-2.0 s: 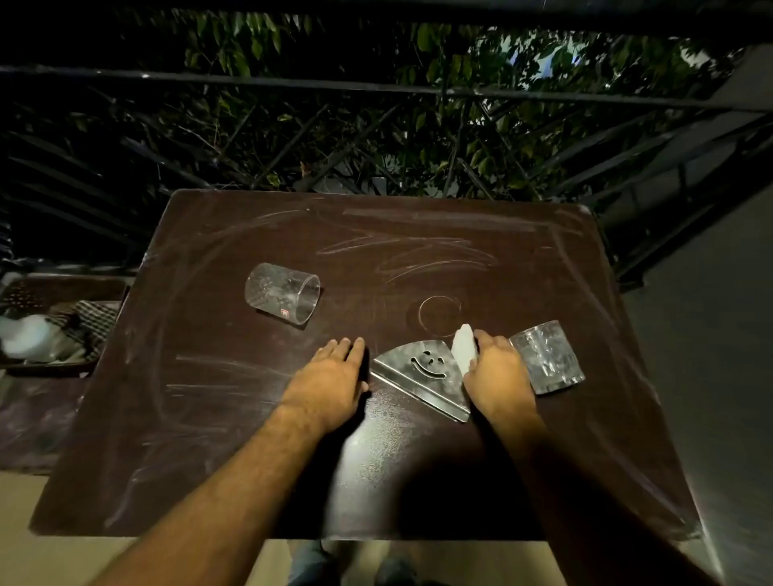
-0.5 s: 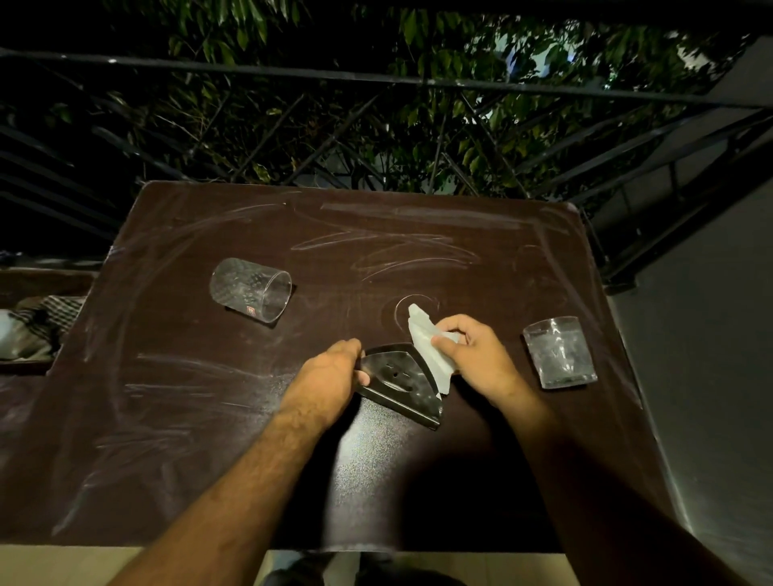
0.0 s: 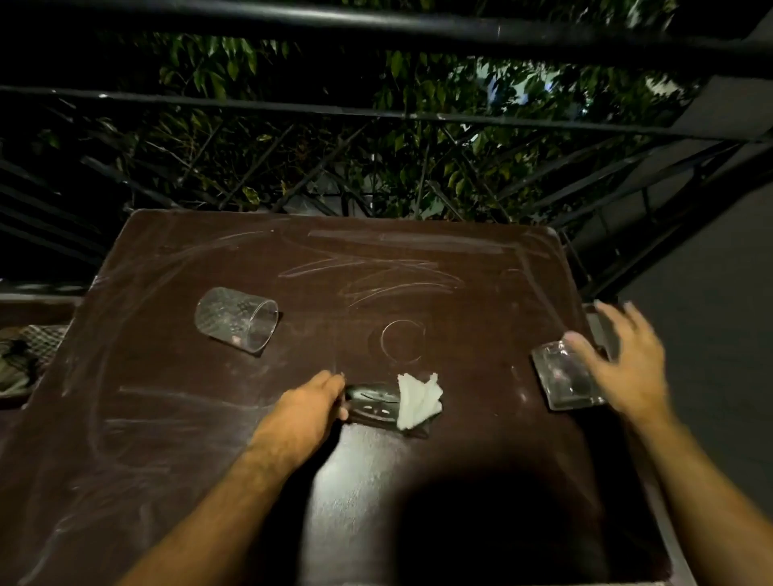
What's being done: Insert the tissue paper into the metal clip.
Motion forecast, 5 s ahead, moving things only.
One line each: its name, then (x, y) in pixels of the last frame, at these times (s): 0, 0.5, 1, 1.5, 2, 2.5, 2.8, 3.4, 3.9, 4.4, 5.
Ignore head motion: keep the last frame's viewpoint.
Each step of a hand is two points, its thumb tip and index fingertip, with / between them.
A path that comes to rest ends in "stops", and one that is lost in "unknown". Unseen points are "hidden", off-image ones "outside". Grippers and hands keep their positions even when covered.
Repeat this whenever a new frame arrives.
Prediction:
metal napkin holder: (380, 407) (401, 412) (399, 414) (398, 413) (398, 415) (402, 417) (402, 424) (389, 419) (392, 413) (392, 414) (368, 406)
white tissue paper: (418, 400) (418, 400) (418, 400) (418, 400) (455, 437) (465, 422) (416, 409) (402, 407) (394, 418) (394, 419) (365, 404)
clear glass cup: (568, 375) (537, 367) (517, 371) (515, 378) stops
left hand: (341, 405)/(343, 405) (361, 413)/(356, 410) (361, 410)/(353, 409) (364, 417)/(357, 407) (366, 425)/(357, 407) (376, 429)/(366, 383) (396, 408)/(393, 368) (366, 406)/(379, 393) (344, 413)/(370, 406) (358, 420)/(370, 400) (324, 403)/(338, 382)
right hand: (561, 332)/(587, 313) (499, 388)/(561, 357) (480, 390)/(543, 358) (501, 414)/(541, 389) (413, 454)/(479, 416) (465, 435)/(471, 399) (434, 420)/(420, 385) (415, 415)/(397, 374) (434, 415)/(418, 400) (439, 430)/(421, 408) (390, 420)/(391, 387)

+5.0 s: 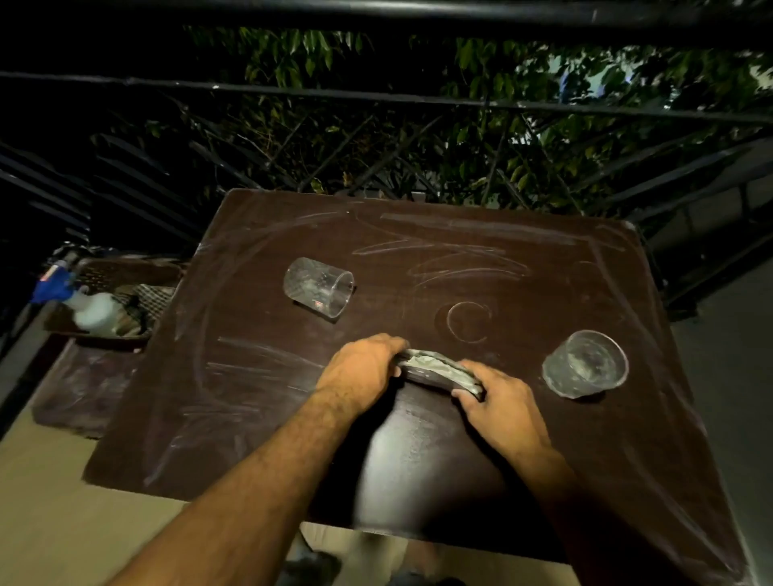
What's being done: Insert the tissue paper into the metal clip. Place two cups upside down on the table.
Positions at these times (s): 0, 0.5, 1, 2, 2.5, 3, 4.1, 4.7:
metal napkin holder: (436, 373) (313, 346) (129, 338) (126, 365) (132, 371) (104, 361) (120, 364) (120, 364)
white tissue paper: (437, 367) (308, 341) (121, 331) (122, 363) (130, 369) (102, 359) (122, 361) (122, 361)
left hand: (397, 365)/(409, 347) (238, 333)/(256, 312) (46, 328)/(66, 308) (60, 355)/(80, 345) unknown
right hand: (457, 389)/(458, 359) (305, 358)/(308, 330) (101, 344)/(114, 321) (112, 363)/(113, 358) (121, 366)/(121, 356) (80, 350)/(108, 349) (322, 297)/(344, 300) (493, 341)/(506, 321)

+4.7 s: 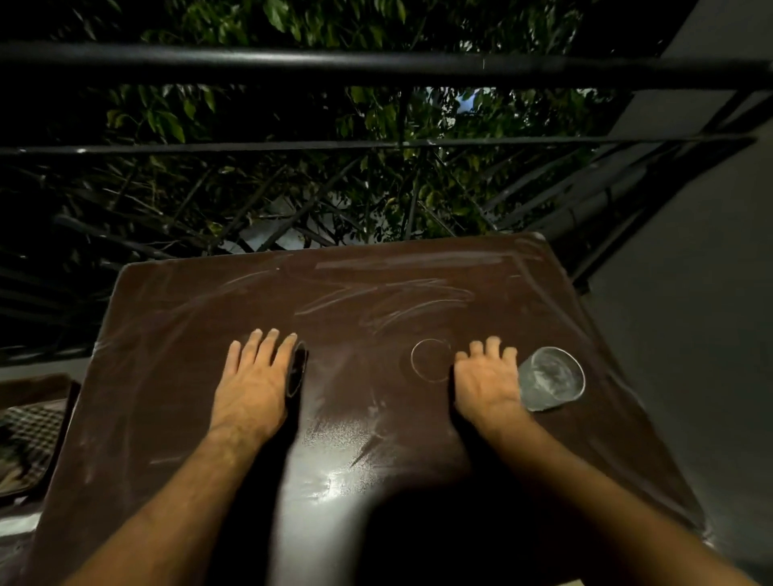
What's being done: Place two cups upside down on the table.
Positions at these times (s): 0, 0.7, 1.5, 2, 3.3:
clear glass cup: (291, 367) (287, 364) (281, 375) (271, 379) (257, 383)
clear glass cup: (551, 378) (555, 374) (377, 365) (386, 350) (385, 364)
left hand: (281, 380)/(288, 323) (275, 370)/(292, 322) (303, 359)/(281, 329) (285, 339)/(230, 376) (284, 403)/(233, 364)
right hand: (466, 379)/(470, 354) (524, 396)/(529, 364) (368, 366)/(377, 369) (367, 356)/(386, 340) (353, 389)/(393, 341)

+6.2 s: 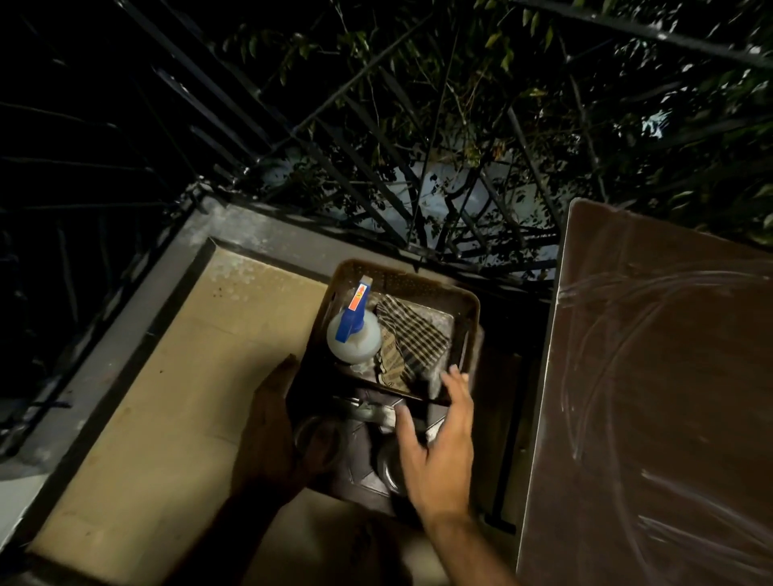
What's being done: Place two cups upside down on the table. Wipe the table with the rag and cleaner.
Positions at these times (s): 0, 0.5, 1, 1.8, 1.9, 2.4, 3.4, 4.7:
spray bottle with blue nozzle: (354, 330) (354, 327) (353, 323) (477, 364) (561, 380) outside outside outside
checkered rag: (411, 343) (410, 327) (409, 326) (612, 396) (687, 428) outside outside outside
left hand: (337, 411)/(293, 354) (365, 354)/(341, 299) (380, 322)/(363, 300) (575, 355)/(578, 326) (661, 370)/(699, 362) outside outside outside
right hand: (397, 401)/(440, 361) (373, 366)/(400, 313) (391, 329)/(388, 323) (683, 414)/(630, 383) (767, 448)/(706, 417) outside outside outside

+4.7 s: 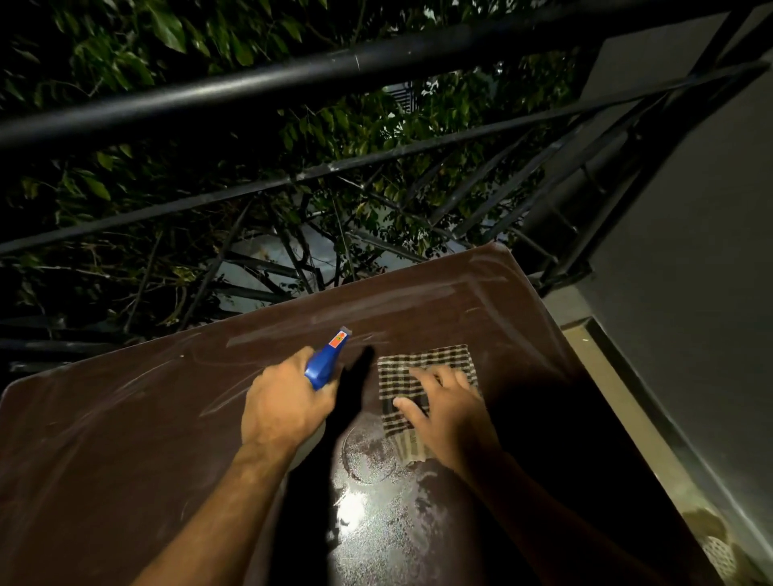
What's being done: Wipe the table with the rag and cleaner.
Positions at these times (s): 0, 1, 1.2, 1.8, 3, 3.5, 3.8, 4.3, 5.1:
spray bottle with blue nozzle: (312, 389) (333, 345) (336, 343) (323, 339) (206, 423) (92, 464) (56, 482) (48, 498) outside
checkered rag: (425, 396) (459, 398) (467, 368) (475, 377) (419, 333) (279, 416) (302, 346) (214, 494) (143, 473)
left hand: (341, 368)/(315, 376) (363, 324)/(335, 343) (363, 321)/(345, 330) (349, 319)/(337, 316) (233, 396)/(214, 403) (128, 425)/(102, 453) (98, 439)/(69, 470) (81, 450)/(50, 491) (14, 529)/outside
right hand: (398, 397)/(416, 374) (434, 409)/(441, 373) (447, 377)/(449, 340) (442, 392)/(452, 357) (388, 322)/(401, 288) (246, 435)/(245, 387) (271, 339)/(285, 303) (180, 526)/(181, 471) (114, 495)/(113, 440)

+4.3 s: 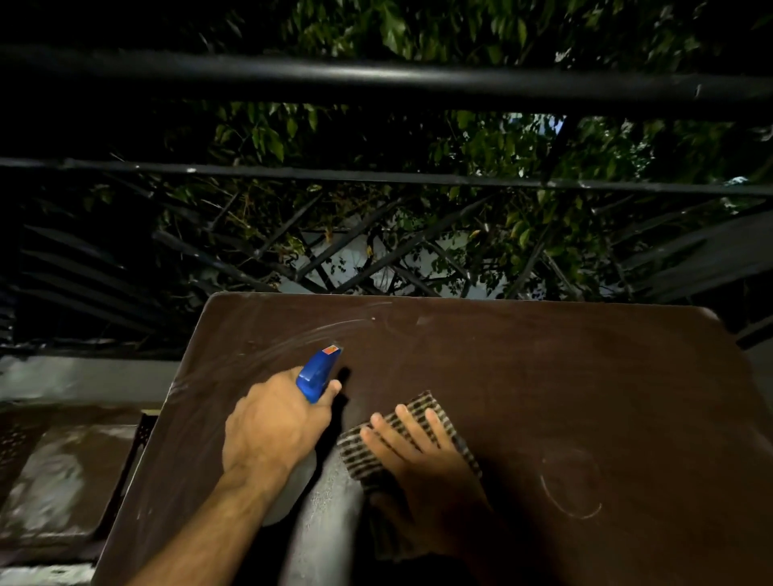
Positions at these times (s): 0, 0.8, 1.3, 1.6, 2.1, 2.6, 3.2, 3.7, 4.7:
spray bottle with blue nozzle: (307, 411) (224, 444) (183, 450) (127, 451) (116, 461) (95, 460) (101, 485) (68, 584) outside
checkered rag: (405, 465) (339, 419) (324, 349) (258, 449) (237, 336) (229, 432) (228, 473) (212, 450) outside
left hand: (337, 375)/(311, 405) (251, 429)/(223, 425) (201, 417)/(191, 421) (155, 416)/(131, 429) (146, 440)/(131, 430) (131, 427)/(110, 440) (130, 465)/(122, 460) (119, 552)/(105, 536) outside
right hand: (372, 486)/(369, 429) (309, 430)/(313, 376) (294, 340)/(310, 306) (221, 492)/(224, 437) (203, 332)/(213, 299) (185, 454)/(174, 415) (181, 540)/(155, 487) (172, 459)/(174, 412) outside

